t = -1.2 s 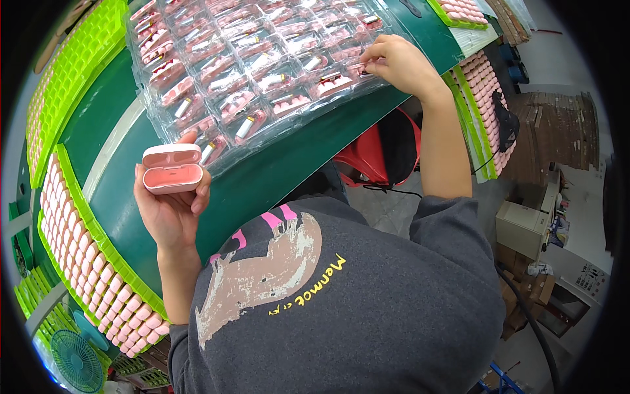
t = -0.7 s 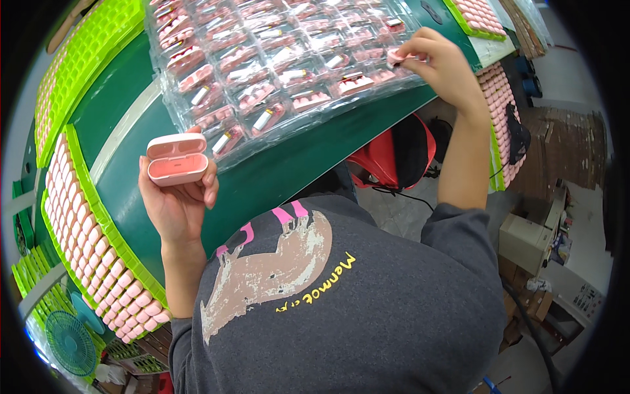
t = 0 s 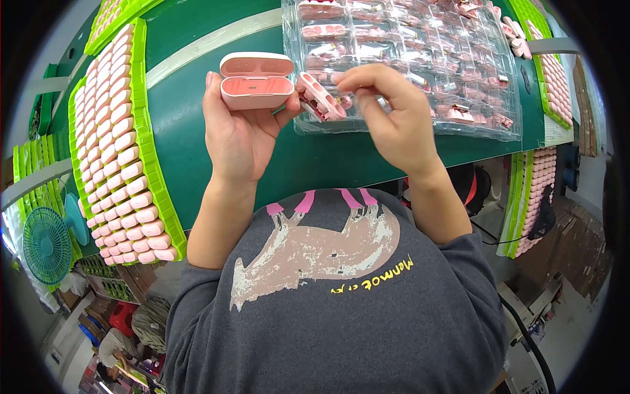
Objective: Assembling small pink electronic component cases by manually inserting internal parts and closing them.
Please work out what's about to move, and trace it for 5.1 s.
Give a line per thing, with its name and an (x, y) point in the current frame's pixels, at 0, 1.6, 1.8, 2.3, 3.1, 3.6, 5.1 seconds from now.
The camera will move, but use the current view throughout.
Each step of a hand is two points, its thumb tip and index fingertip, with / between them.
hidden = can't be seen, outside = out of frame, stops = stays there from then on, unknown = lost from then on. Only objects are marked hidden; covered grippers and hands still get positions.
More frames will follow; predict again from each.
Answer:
pink earbud case: (256, 83) (274, 88) (273, 86) (276, 92) (274, 85) (295, 76) (321, 103)
pink insert with circuit board: (321, 97) (276, 91) (270, 93) (274, 97) (272, 93) (308, 82) hidden
left hand: (209, 77)/(272, 63) (235, 77)/(292, 57) (229, 79)/(288, 58) (221, 79)/(287, 52) (227, 78)/(285, 55) (276, 75)/(296, 88) (309, 123)/(305, 87)
right hand: (352, 99)/(341, 90) (305, 106)/(291, 91) (298, 118)/(281, 105) (299, 111)/(287, 96) (298, 119)/(284, 95) (338, 96)/(339, 81) (334, 114)/(322, 97)

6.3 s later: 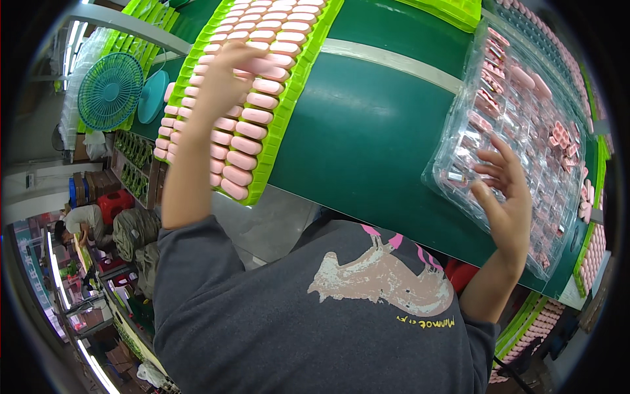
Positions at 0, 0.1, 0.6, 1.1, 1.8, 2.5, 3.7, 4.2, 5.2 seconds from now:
pink earbud case: (258, 65) (186, 74) hidden hidden hidden hidden hidden hidden hidden
pink earbud case: (522, 77) (522, 77) (522, 77) (517, 75) (474, 163) (449, 166) (431, 156) (438, 154) (436, 153)
left hand: (252, 78)/(264, 63) (187, 77)/(189, 65) (169, 102)/(176, 93) (253, 86)/(264, 65) (426, 101)/(467, 159) (427, 117)/(459, 170) (422, 114)/(454, 148) (438, 117)/(461, 141) (431, 115)/(461, 150)
right hand: (471, 185)/(489, 137) (483, 187)/(498, 146) (530, 180)/(536, 167) (511, 54)/(513, 73) (489, 168)/(486, 155) (467, 165)/(466, 156) (475, 157)/(466, 160) (527, 231)/(530, 224) (529, 232)/(529, 224)

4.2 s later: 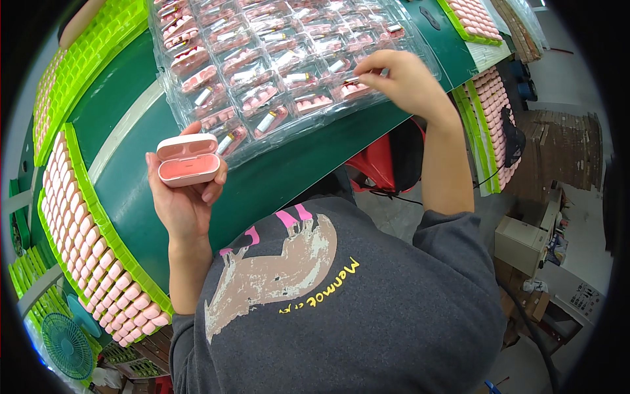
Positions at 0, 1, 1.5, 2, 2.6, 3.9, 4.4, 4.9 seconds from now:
pink earbud case: (188, 161) (181, 167) (178, 152) (156, 156) (171, 165) (176, 155) (198, 159) (219, 183)
pink insert with circuit board: (352, 89) (351, 81) (240, 135) (206, 134) (183, 155) (187, 159) hidden hidden
left hand: (148, 151)/(196, 121) (141, 160)/(197, 132) (123, 164)/(186, 122) (113, 181)/(155, 131) (123, 175)/(169, 127) (148, 161)/(190, 139) (194, 170)/(194, 143) (208, 188)/(199, 154)
right hand: (362, 78)/(359, 69) (363, 77)/(355, 71) (232, 123)/(227, 128) (209, 144)/(212, 131) (202, 148)/(184, 144) (205, 164)/(194, 160) (218, 172)/(202, 141) (248, 167)/(213, 150)

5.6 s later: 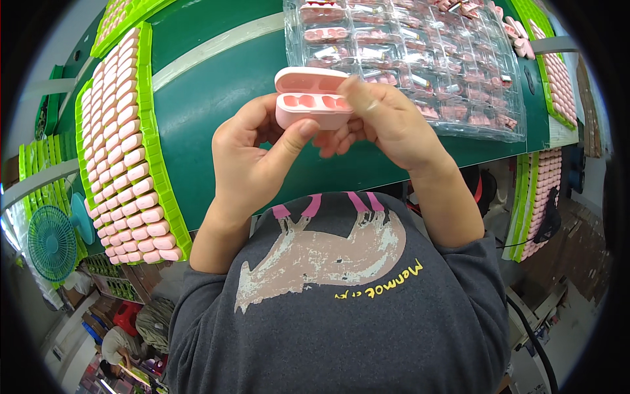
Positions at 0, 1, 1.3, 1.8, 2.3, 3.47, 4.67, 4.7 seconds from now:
pink earbud case: (313, 99) (161, 128) (90, 195) hidden hidden hidden hidden hidden
pink earbud case: hidden outside outside outside outside (294, 110) (272, 85) (265, 89)
left hand: (312, 125)/(300, 100) (159, 145)/(158, 125) (89, 195)/(85, 192) (91, 206)/(89, 194) (159, 167)/(153, 143) (263, 87)/(323, 97) (210, 85)/(285, 60) (207, 89)/(282, 62)
right hand: (348, 83)/(314, 114) (345, 107)/(336, 35) (361, 102)/(355, 54) (444, 19)/(444, 12) outside (371, 94)/(344, 86) (348, 85)/(343, 79) (338, 92)/(336, 83)

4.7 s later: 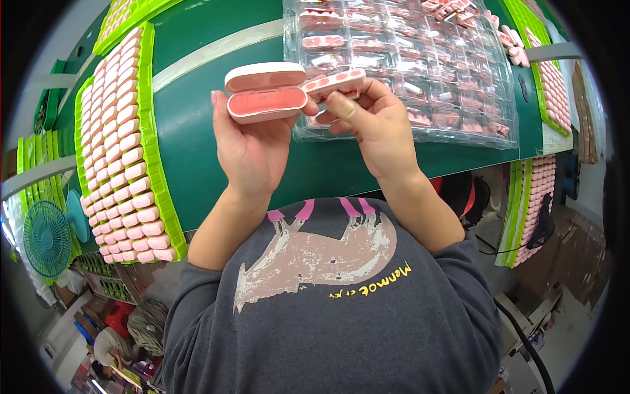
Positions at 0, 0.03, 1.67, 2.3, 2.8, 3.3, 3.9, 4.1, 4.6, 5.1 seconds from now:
pink earbud case: (266, 93) (259, 96) (276, 103) (291, 98) (314, 144) (315, 160) (303, 110) (298, 108) (312, 120) (307, 121)
pink insert with circuit board: (333, 84) (328, 88) (273, 107) (297, 105) hidden hidden (303, 116) (300, 112) hidden hidden
left hand: (206, 92)/(279, 69) (203, 95)/(275, 71) (232, 94)/(285, 75) (279, 107)/(297, 101) (297, 155)/(298, 116) (287, 157)/(301, 122) (306, 133)/(291, 109) (305, 128)/(288, 115) (325, 136)/(309, 132) (318, 138)/(303, 139)
right hand: (338, 93)/(334, 88) (329, 100)/(327, 92) (302, 124)/(289, 115) (312, 130)/(306, 118) (334, 142)/(314, 113) (337, 154)/(323, 128) (329, 92)/(305, 99) (339, 112)/(346, 78) (315, 129)/(313, 108) (312, 136)/(310, 120)

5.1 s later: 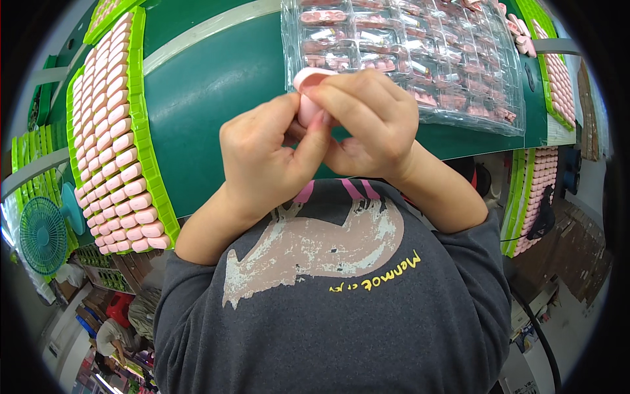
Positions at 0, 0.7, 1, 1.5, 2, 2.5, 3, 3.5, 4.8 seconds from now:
pink earbud case: (312, 97) (300, 75) (304, 119) (75, 168) hidden hidden hidden hidden hidden
pink earbud case: hidden hidden hidden outside outside outside (332, 45) (319, 98) (277, 89)
left hand: (324, 115)/(307, 116) (262, 71)/(291, 88) (304, 137)/(307, 74) (75, 165)/(70, 164) (81, 178)/(83, 171) (120, 165)/(111, 143) (245, 57)/(319, 75) (270, 61)/(342, 103) (239, 59)/(306, 59)
right hand: (318, 113)/(317, 94) (395, 35)/(333, 44) (320, 137)/(306, 63) (344, 115)/(339, 42) (416, 35)/(417, 12) outside (359, 49)/(353, 39) (334, 98)/(328, 78) (486, 10)/(484, 7)

